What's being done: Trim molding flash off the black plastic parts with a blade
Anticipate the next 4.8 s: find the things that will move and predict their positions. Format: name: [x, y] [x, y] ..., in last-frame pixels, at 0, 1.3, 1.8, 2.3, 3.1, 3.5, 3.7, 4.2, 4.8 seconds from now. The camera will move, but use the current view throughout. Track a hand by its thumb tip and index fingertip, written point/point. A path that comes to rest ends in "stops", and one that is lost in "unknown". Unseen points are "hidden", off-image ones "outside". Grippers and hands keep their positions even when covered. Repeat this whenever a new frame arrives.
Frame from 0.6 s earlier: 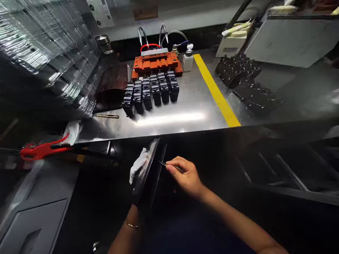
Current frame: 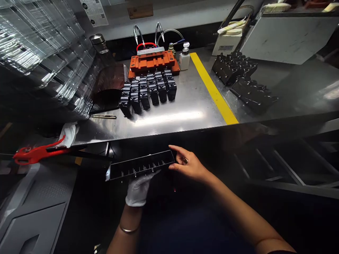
black molded plastic part: [141, 166] [114, 161] [125, 160] [136, 172] [155, 193] [152, 204] [162, 189] [164, 191] [163, 172]
slim metal craft knife: [183, 160] [175, 166] [179, 159] [180, 173] [192, 151] [185, 152] [179, 149] [191, 159] [194, 159]
left hand: [150, 175]/[149, 175] [127, 158]/[120, 151] [138, 163]/[133, 155] unknown
right hand: [168, 165]/[167, 152] [172, 163]/[170, 166] [169, 156]/[167, 157] [169, 180]/[169, 182] [181, 165]/[179, 165] [175, 162]/[173, 160] [173, 146]/[172, 153] [172, 158]/[177, 166] [173, 176]/[181, 167]

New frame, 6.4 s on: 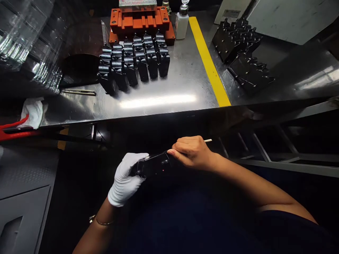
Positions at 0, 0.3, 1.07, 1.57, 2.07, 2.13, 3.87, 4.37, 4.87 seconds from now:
black molded plastic part: [154, 167] [154, 170] [151, 171] [151, 169] [151, 169] [152, 169] [138, 153] [140, 161] [142, 163]
slim metal craft knife: [188, 147] [178, 160] [177, 153] [178, 152] [179, 151] [180, 151] hidden [157, 153] [160, 152]
left hand: [148, 172]/[147, 158] [148, 172]/[151, 164] [151, 168]/[154, 163] [151, 165]/[155, 161] [150, 167]/[153, 161] [151, 167]/[153, 161] [135, 153]/[139, 148] [138, 159]/[140, 155] [139, 162]/[143, 155]
right hand: [169, 151]/[178, 157] [171, 166]/[189, 167] [163, 179]/[174, 163] [161, 177]/[173, 160] [163, 178]/[176, 161] [162, 177]/[177, 161] [144, 150]/[143, 158] [153, 154]/[153, 155] [156, 149]/[157, 151]

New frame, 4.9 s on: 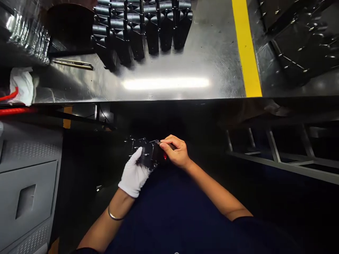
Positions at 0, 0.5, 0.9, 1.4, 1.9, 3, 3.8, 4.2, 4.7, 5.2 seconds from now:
black molded plastic part: [146, 153] [145, 153] [145, 158] [145, 156] [148, 151] [148, 134] [134, 144] [141, 146] [144, 143] [143, 148]
slim metal craft knife: [166, 145] [170, 149] [175, 154] [182, 162] [180, 155] [186, 135] [167, 130] [175, 147] [172, 143] [179, 135]
left hand: [142, 152]/[146, 145] [144, 151]/[146, 148] [146, 167]/[146, 158] [148, 165]/[151, 153] [150, 152]/[152, 150] [147, 151]/[146, 144] [137, 146]/[135, 140] [144, 157]/[147, 149] [147, 144]/[148, 143] [146, 142]/[151, 143]
right hand: [162, 142]/[162, 143] [166, 152]/[165, 153] [168, 154]/[169, 163] [167, 191]/[182, 173] [165, 167]/[180, 162] [170, 140]/[170, 128] [163, 134]/[161, 136] [155, 176]/[174, 159] [158, 148]/[172, 148] [156, 149]/[173, 144]

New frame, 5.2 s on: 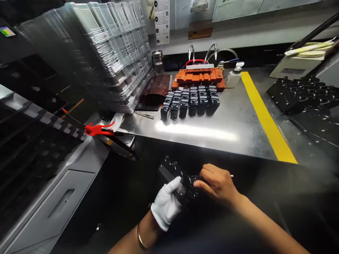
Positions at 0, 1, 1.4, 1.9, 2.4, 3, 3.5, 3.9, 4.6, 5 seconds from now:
black molded plastic part: [178, 181] [188, 179] [186, 181] [183, 180] [186, 185] [188, 187] [185, 190] [188, 188] [177, 175] [173, 172]
slim metal craft knife: [213, 176] [220, 178] [213, 176] [214, 178] [230, 173] [227, 171] [226, 172] [233, 199] [200, 167] [195, 172]
left hand: [180, 177]/[187, 178] [184, 177]/[195, 174] [180, 176]/[191, 172] [177, 173]/[191, 172] [177, 175]/[190, 171] [180, 174]/[189, 173] [179, 180]/[184, 174] [181, 177]/[186, 172] [175, 171]/[181, 168] [171, 171]/[175, 164]
right hand: [195, 182]/[206, 185] [197, 179]/[203, 181] [201, 176]/[202, 178] [198, 174]/[198, 174] [212, 170]/[211, 174] [207, 174]/[212, 177] [206, 179]/[212, 182] [227, 218]/[240, 218] [195, 164]/[192, 167] [192, 172]/[185, 175]

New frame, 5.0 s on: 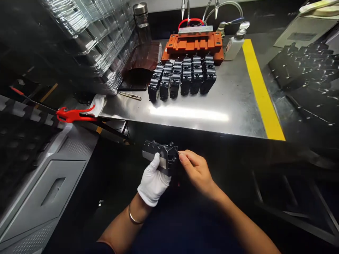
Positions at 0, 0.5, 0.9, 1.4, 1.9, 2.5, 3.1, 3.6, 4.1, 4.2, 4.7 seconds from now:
black molded plastic part: [162, 156] [166, 159] [166, 161] [166, 160] [164, 158] [163, 155] [147, 153] [160, 159] [154, 156] stops
slim metal craft knife: [184, 155] [190, 157] [201, 162] [201, 163] [194, 158] [199, 152] [193, 168] [210, 154] [210, 166] stops
left hand: [160, 155]/[163, 149] [160, 156]/[165, 151] [163, 159]/[166, 153] [164, 159]/[172, 148] [164, 157]/[173, 149] [165, 155]/[166, 152] [160, 160]/[153, 143] [167, 158]/[168, 154] [169, 159]/[167, 156] stops
right hand: [181, 155]/[173, 159] [190, 153]/[181, 156] [188, 163]/[183, 163] [190, 162]/[184, 162] [187, 157]/[180, 158] [194, 152]/[187, 154] [184, 165]/[190, 172] [196, 148]/[196, 149] [189, 160]/[189, 165] [188, 159]/[189, 165] [187, 161]/[190, 168]

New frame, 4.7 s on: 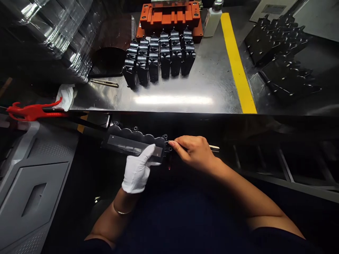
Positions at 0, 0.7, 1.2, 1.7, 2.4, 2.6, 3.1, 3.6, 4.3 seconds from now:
black molded plastic part: [136, 144] [153, 146] [153, 146] [159, 147] [162, 152] [167, 166] [168, 170] [158, 162] [162, 165]
slim metal craft knife: [193, 145] [200, 144] [198, 144] [200, 158] [185, 149] [180, 146] [181, 156] [176, 153] [184, 154]
left hand: [155, 146]/[152, 143] [161, 148]/[163, 144] [161, 148]/[163, 145] [158, 150]/[162, 147] [156, 144]/[158, 149] [162, 150]/[161, 155] [167, 155]/[165, 161] [148, 141]/[148, 158] [154, 142]/[152, 159]
right hand: [171, 143]/[175, 150] [176, 156]/[182, 157] [177, 159]/[190, 160] [184, 177]/[193, 172] [170, 153]/[167, 147] [174, 149]/[169, 144] [173, 157]/[168, 158] [170, 153]/[172, 161] [168, 154]/[173, 163]

